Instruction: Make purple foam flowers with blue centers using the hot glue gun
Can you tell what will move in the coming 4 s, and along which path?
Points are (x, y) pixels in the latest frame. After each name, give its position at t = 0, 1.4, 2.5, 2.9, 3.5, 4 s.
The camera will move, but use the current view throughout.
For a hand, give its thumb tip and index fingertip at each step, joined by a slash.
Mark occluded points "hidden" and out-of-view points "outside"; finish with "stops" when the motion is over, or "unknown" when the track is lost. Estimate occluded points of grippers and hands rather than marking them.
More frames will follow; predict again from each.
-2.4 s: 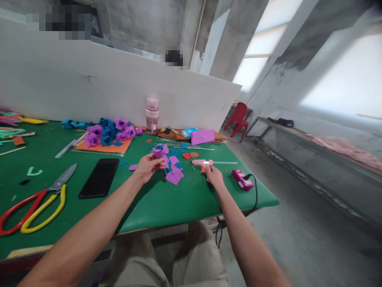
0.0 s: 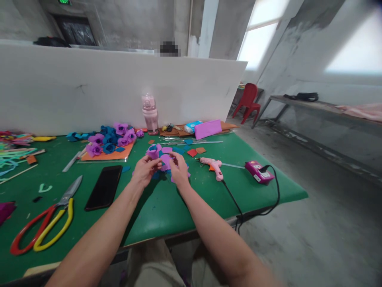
purple foam flower with blue center: (155, 152) (158, 155) (159, 157) (159, 155) (161, 157) (166, 154)
right hand: (170, 160)/(167, 153) (165, 165)/(164, 158) (163, 166)/(162, 159) (164, 164)/(164, 159) (163, 162)/(164, 160) (168, 159)/(168, 157)

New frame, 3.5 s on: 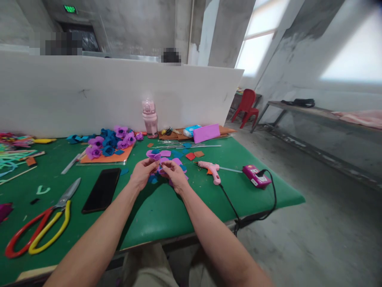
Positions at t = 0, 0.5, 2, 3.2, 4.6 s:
left hand: (160, 162)/(159, 162) (164, 164)/(162, 161) (159, 165)/(159, 164) (159, 164)/(159, 163) (160, 170)/(162, 161)

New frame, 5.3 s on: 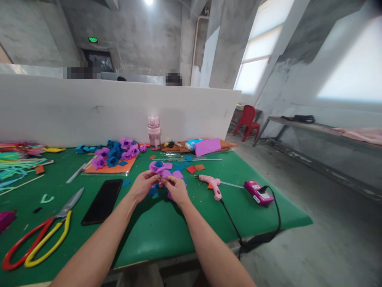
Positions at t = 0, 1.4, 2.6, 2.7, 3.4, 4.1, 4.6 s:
purple foam flower with blue center: (158, 167) (164, 177) (166, 176) stops
left hand: (160, 176)/(161, 174) (162, 183)/(166, 179) (165, 181)/(166, 176) (165, 181)/(167, 179) (165, 185)/(168, 176) (165, 187)/(164, 180) (163, 181)/(162, 179)
right hand: (162, 180)/(159, 181) (173, 172)/(169, 174) (173, 173)/(169, 171) (173, 172)/(168, 173) (177, 170)/(170, 173) (173, 172)/(171, 179) (176, 170)/(174, 176)

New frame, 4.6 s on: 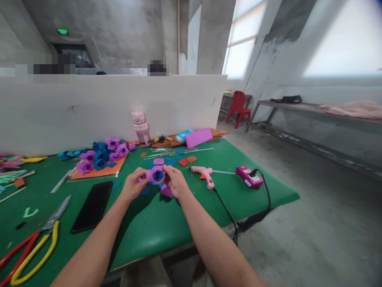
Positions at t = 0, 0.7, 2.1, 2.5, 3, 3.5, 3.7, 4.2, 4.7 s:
purple foam flower with blue center: (157, 175) (153, 174) (155, 177) (156, 177) (153, 174) (154, 175) (154, 175) (151, 171) (149, 167)
right hand: (164, 166)/(163, 172) (161, 169)/(161, 167) (159, 171)/(158, 174) (160, 169)/(161, 175) (164, 166)/(160, 170) (160, 170)/(160, 173) (160, 171)/(161, 173) (169, 163)/(166, 169) (152, 180)/(154, 177)

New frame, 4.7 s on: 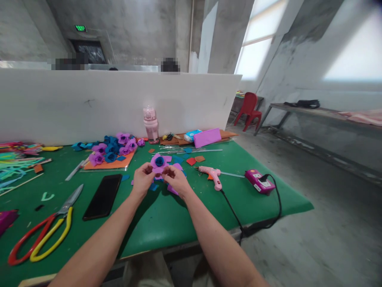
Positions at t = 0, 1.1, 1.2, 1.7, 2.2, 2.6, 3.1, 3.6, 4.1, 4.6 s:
purple foam flower with blue center: (159, 163) (158, 165) (159, 165) (162, 166) (161, 165) (157, 162) (156, 165) (144, 157) (161, 167) (165, 168)
left hand: (161, 171)/(158, 168) (156, 168)/(154, 169) (156, 169)/(155, 170) (159, 169)/(157, 170) (160, 171)/(158, 169) (161, 170)/(158, 167) (159, 171)/(157, 168) (153, 166)/(150, 166) (162, 176)/(159, 175) (164, 180)/(160, 180)
right hand: (161, 175)/(162, 172) (166, 167)/(165, 171) (167, 167)/(165, 171) (167, 167)/(167, 171) (168, 167)/(167, 170) (170, 164)/(168, 168) (177, 160)/(171, 170) (176, 162)/(171, 170) (170, 165)/(172, 160) (172, 165)/(172, 164)

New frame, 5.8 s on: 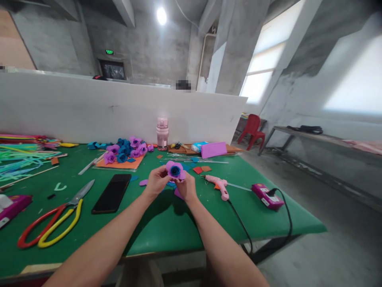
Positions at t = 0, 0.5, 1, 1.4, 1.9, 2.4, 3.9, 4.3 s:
purple foam flower with blue center: (174, 171) (170, 166) (169, 168) (170, 169) (168, 167) (167, 167) (173, 170) (173, 169)
left hand: (176, 175)/(174, 173) (173, 174)/(172, 172) (168, 171)/(166, 172) (171, 172)/(169, 171) (170, 172)/(168, 171) (166, 170)/(164, 172) stops
right hand: (175, 177)/(173, 179) (176, 178)/(172, 177) (178, 170)/(175, 173) (174, 175)/(176, 170) (179, 171)/(178, 167) (175, 174)/(173, 174) (173, 176)/(175, 173) (172, 177)/(175, 173)

